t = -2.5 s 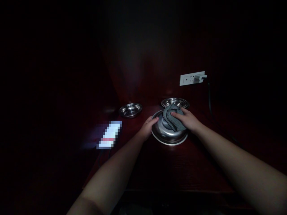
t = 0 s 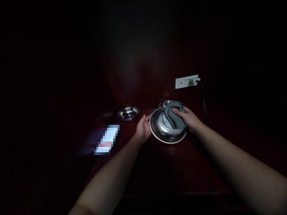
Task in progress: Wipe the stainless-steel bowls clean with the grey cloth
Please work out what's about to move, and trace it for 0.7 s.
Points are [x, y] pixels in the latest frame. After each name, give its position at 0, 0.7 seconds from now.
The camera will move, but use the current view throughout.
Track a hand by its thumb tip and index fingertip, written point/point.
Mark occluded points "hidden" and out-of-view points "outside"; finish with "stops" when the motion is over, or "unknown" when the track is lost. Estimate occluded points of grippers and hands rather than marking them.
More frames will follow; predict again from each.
left hand: [148, 115]/[157, 114] [155, 119]/[158, 117]
right hand: [173, 110]/[173, 109] [174, 111]/[179, 109]

